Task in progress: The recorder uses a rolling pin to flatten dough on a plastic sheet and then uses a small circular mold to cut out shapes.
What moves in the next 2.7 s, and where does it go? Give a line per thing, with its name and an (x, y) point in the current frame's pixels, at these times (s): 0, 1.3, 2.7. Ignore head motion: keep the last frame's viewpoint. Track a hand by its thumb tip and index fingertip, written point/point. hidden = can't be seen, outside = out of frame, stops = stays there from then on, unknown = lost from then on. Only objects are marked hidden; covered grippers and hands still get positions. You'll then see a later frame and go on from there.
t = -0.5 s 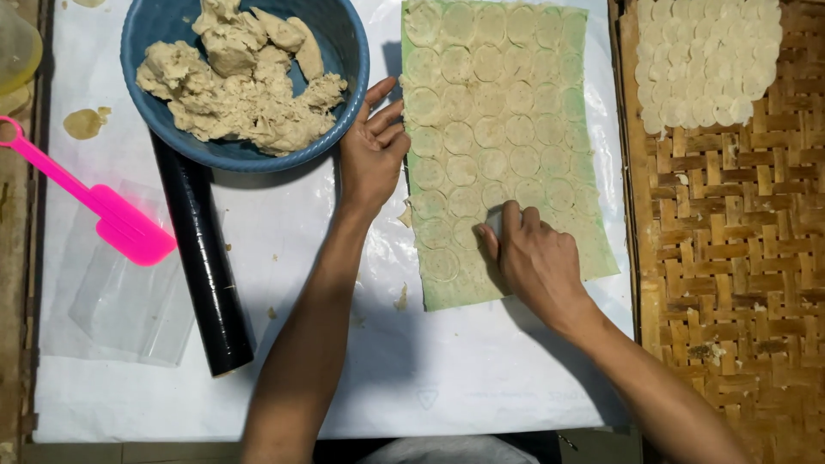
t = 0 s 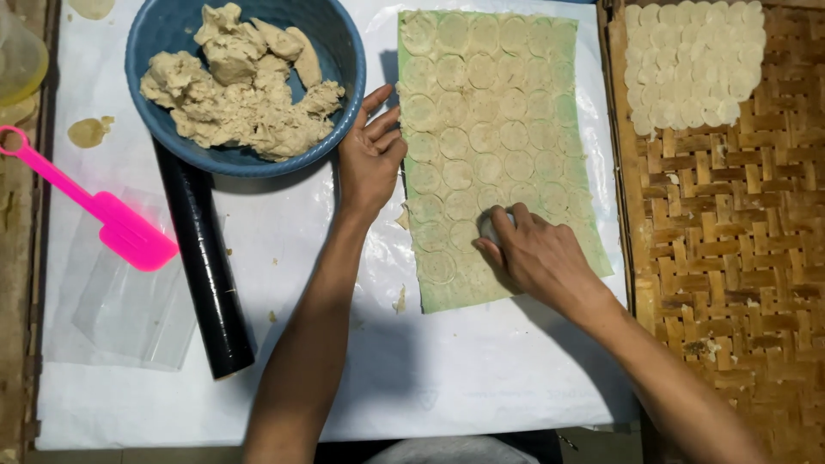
small circular mold: (490, 226) (526, 226) (552, 220)
left hand: (401, 153)/(385, 92) (402, 141)/(387, 83) (401, 136)/(385, 83)
right hand: (479, 236)/(501, 221) (515, 234)/(534, 215) (537, 226)/(566, 221)

